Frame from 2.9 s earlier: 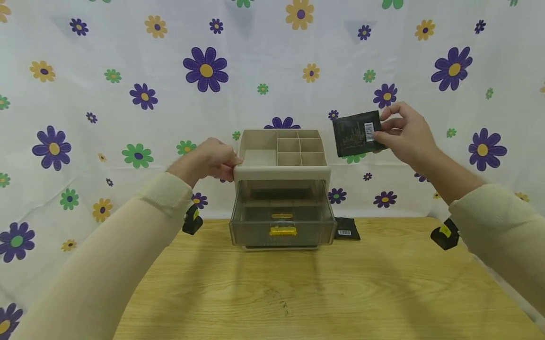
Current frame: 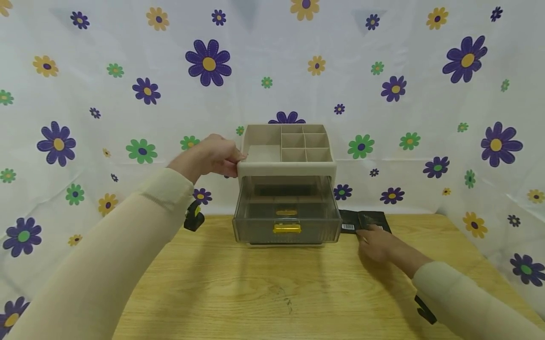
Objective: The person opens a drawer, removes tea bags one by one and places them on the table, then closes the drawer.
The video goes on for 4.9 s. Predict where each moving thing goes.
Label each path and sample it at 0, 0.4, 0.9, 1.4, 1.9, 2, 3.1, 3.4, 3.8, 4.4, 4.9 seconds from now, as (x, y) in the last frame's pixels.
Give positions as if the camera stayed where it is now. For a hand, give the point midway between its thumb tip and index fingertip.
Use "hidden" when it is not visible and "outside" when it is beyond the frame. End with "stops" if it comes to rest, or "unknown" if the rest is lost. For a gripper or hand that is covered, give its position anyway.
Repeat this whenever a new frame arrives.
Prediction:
translucent drawer with gold handle: (287, 229) (287, 229) (287, 229) (287, 229) (287, 229) (287, 229) (285, 227) (285, 220) (287, 210) (287, 205) (285, 203)
right hand: (345, 232) (344, 228) (349, 223) (357, 189) (317, 192) (309, 199) (280, 220) (280, 212) (282, 202) (283, 198) (281, 194)

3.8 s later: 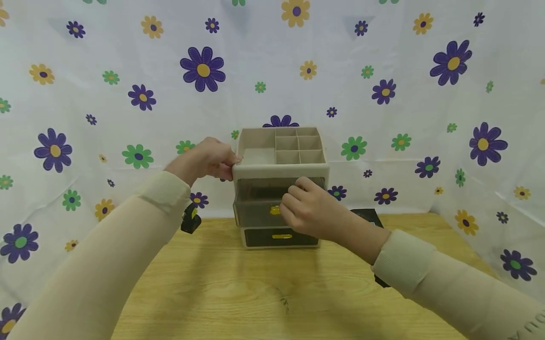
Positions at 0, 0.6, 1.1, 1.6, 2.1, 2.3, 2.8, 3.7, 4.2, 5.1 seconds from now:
translucent drawer with gold handle: (282, 212) (281, 207) (280, 205) (281, 190) stops
translucent drawer with gold handle: hidden hidden hidden (280, 214) (280, 214) (280, 214) (281, 214) (281, 213) (281, 216) (282, 228)
right hand: (276, 203) (277, 199) (275, 195) (276, 186) (273, 191) (273, 204) (276, 210) (274, 212) (275, 211) (274, 222)

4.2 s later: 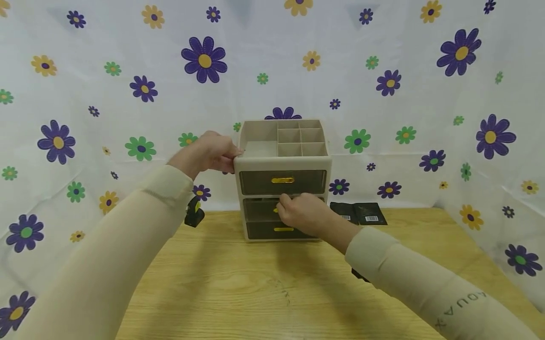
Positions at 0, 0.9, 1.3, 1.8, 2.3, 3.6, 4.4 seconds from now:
black tea bag packet: hidden (297, 209) (297, 209) (297, 209) (297, 209) (290, 222) (279, 208)
translucent drawer with gold handle: (283, 210) (283, 221) (284, 228) (284, 239) (285, 250) stops
right hand: (277, 205) (276, 215) (276, 222) (276, 233) (277, 243) (286, 222) (285, 211)

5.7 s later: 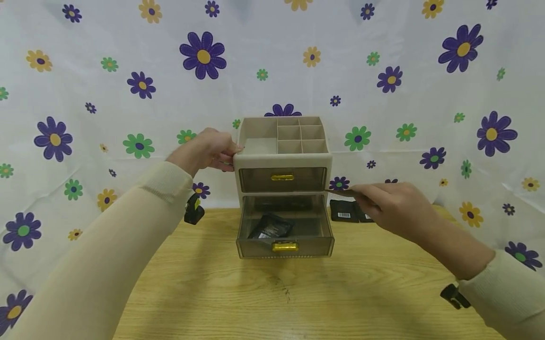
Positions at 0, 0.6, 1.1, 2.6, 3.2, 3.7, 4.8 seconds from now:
black tea bag packet: (344, 193) (354, 198) (346, 226) (347, 233) stops
black tea bag packet: (272, 227) (272, 227) (272, 227) (272, 227) (272, 227) (272, 227) (260, 220)
right hand: (339, 195) (351, 201) (344, 224) (344, 227) (313, 204) (267, 221) (261, 218)

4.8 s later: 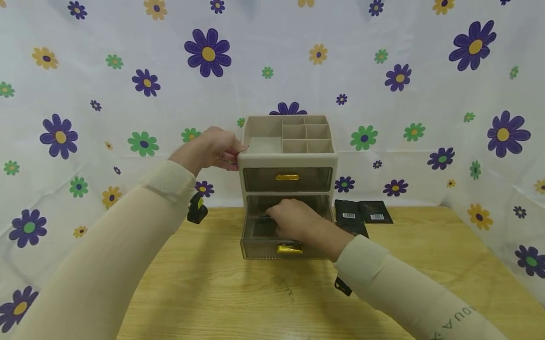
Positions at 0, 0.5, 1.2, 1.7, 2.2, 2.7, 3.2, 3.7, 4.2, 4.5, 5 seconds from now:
black tea bag packet: (266, 221) (269, 204) (290, 205) (319, 204) (352, 199) (373, 209) (390, 224) (387, 236) stops
right hand: (266, 218) (267, 207) (284, 205) (307, 204) (343, 202) (364, 203) (381, 218) (380, 239) (381, 235) (374, 219) (338, 201)

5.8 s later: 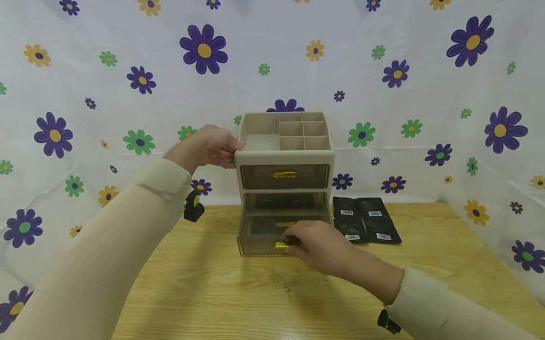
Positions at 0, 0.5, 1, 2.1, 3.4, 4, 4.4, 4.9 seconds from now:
translucent drawer with gold handle: (286, 245) (286, 246) (284, 239) (284, 220) (285, 201) stops
right hand: (277, 239) (276, 239) (272, 231) (274, 213) (284, 209) (282, 218) stops

